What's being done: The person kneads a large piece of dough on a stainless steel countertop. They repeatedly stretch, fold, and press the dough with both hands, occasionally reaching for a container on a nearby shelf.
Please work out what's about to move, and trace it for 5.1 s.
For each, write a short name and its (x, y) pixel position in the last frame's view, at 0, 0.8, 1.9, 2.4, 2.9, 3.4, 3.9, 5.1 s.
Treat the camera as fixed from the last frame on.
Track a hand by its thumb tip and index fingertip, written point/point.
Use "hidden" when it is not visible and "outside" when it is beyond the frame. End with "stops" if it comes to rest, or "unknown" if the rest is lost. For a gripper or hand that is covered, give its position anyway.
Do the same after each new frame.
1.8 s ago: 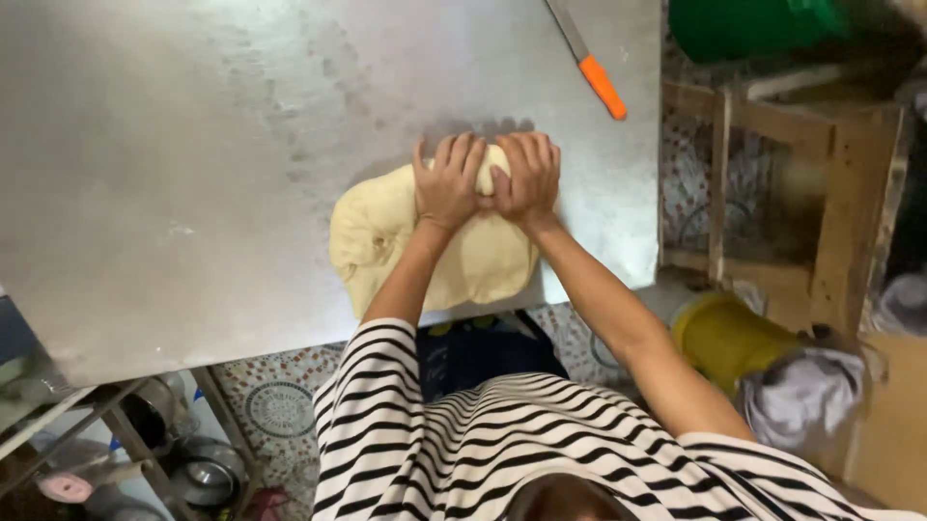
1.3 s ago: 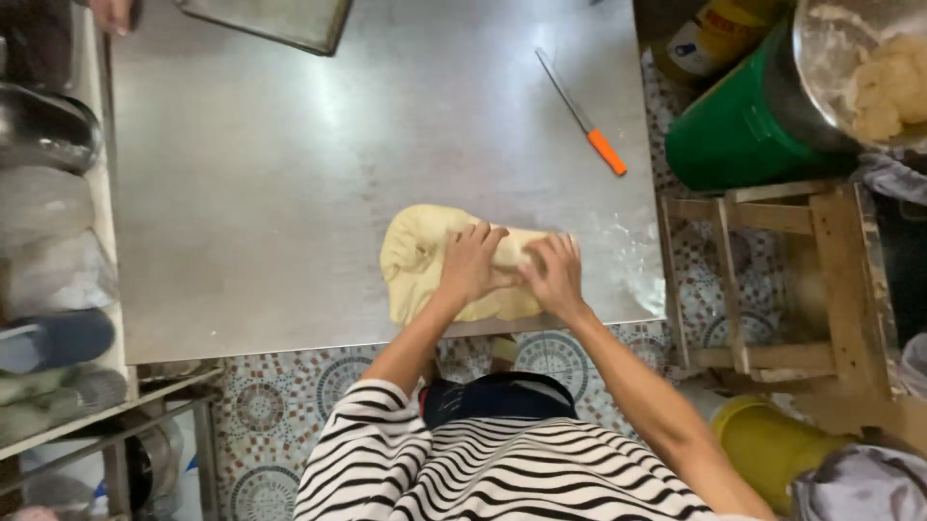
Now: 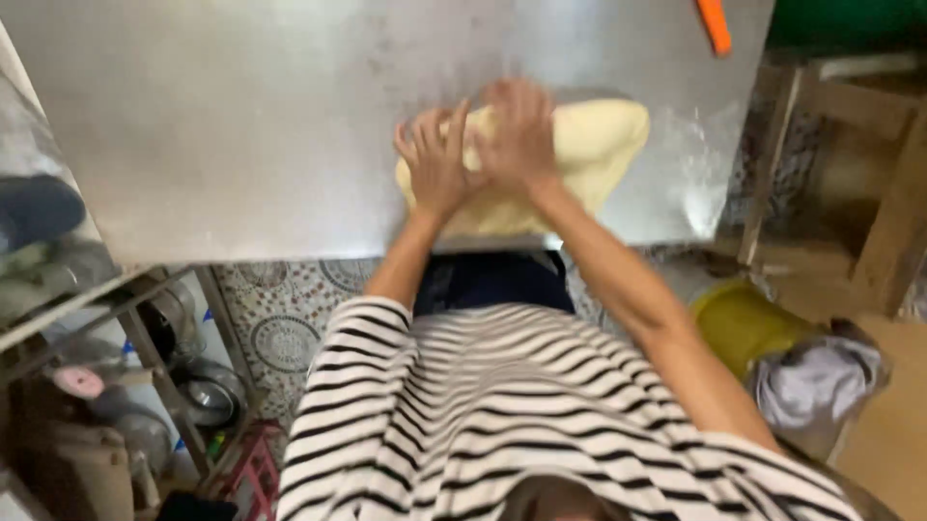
large piece of pale yellow dough: (521, 166) (500, 137) (502, 152) (510, 144) (512, 148) (501, 151) (504, 158) (504, 164)
left hand: (491, 159)/(473, 115) (443, 110)/(431, 68) (464, 126)/(438, 75) (531, 96)/(513, 50) (522, 119)/(520, 79) (599, 99)/(598, 52) (584, 122)/(598, 74) (538, 135)/(535, 61)
right hand: (477, 138)/(492, 109) (423, 117)/(429, 69) (460, 115)/(468, 78) (532, 74)/(552, 43) (531, 107)/(543, 84) (608, 88)/(620, 63) (595, 118)/(609, 85) (542, 94)/(563, 86)

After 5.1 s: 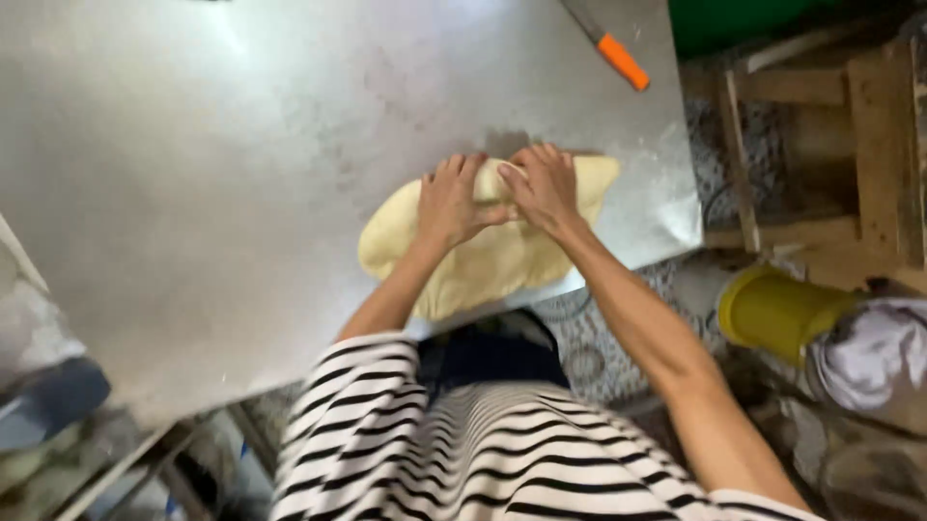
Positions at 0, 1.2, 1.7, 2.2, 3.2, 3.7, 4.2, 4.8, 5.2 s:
large piece of pale yellow dough: (481, 232) (485, 213) (478, 215) (491, 214) (480, 204) (502, 209) (500, 231) (486, 201) (484, 209)
left hand: (505, 197)/(481, 136) (544, 184)/(513, 128) (529, 191)/(513, 148) (447, 222)/(412, 169) (404, 212)/(379, 179) (443, 262)/(400, 201) (435, 250)/(404, 216) (472, 203)/(426, 160) (479, 229)/(436, 175)
right hand: (495, 163)/(513, 150) (533, 161)/(555, 129) (519, 190)/(535, 146) (425, 204)/(436, 166) (372, 217)/(378, 179) (397, 244)/(405, 204) (405, 262)/(403, 211) (460, 161)/(477, 132) (460, 191)/(465, 150)

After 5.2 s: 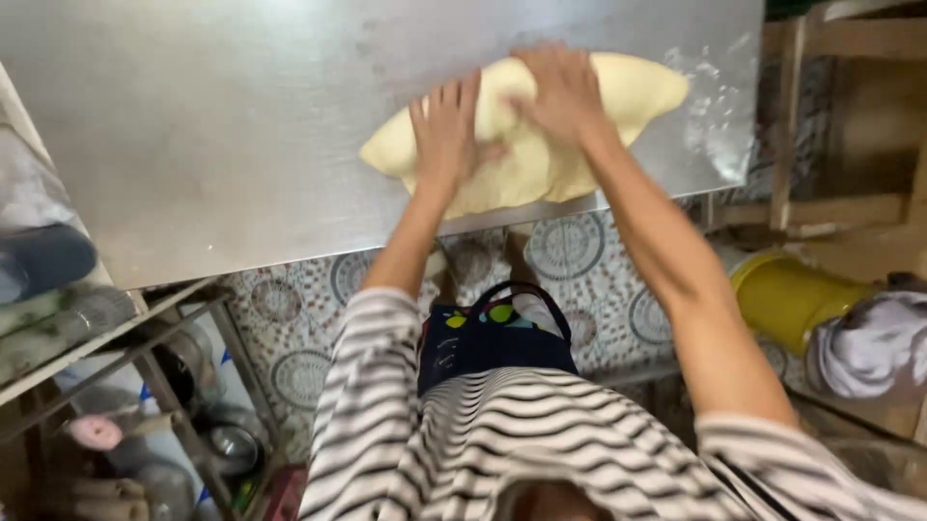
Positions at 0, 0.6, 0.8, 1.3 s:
left hand: (511, 158)/(476, 85) (493, 118)/(475, 71) (471, 151)/(408, 81) (436, 162)/(416, 134)
right hand: (501, 102)/(512, 61) (477, 98)/(489, 62) (418, 114)/(426, 68) (408, 158)/(418, 125)

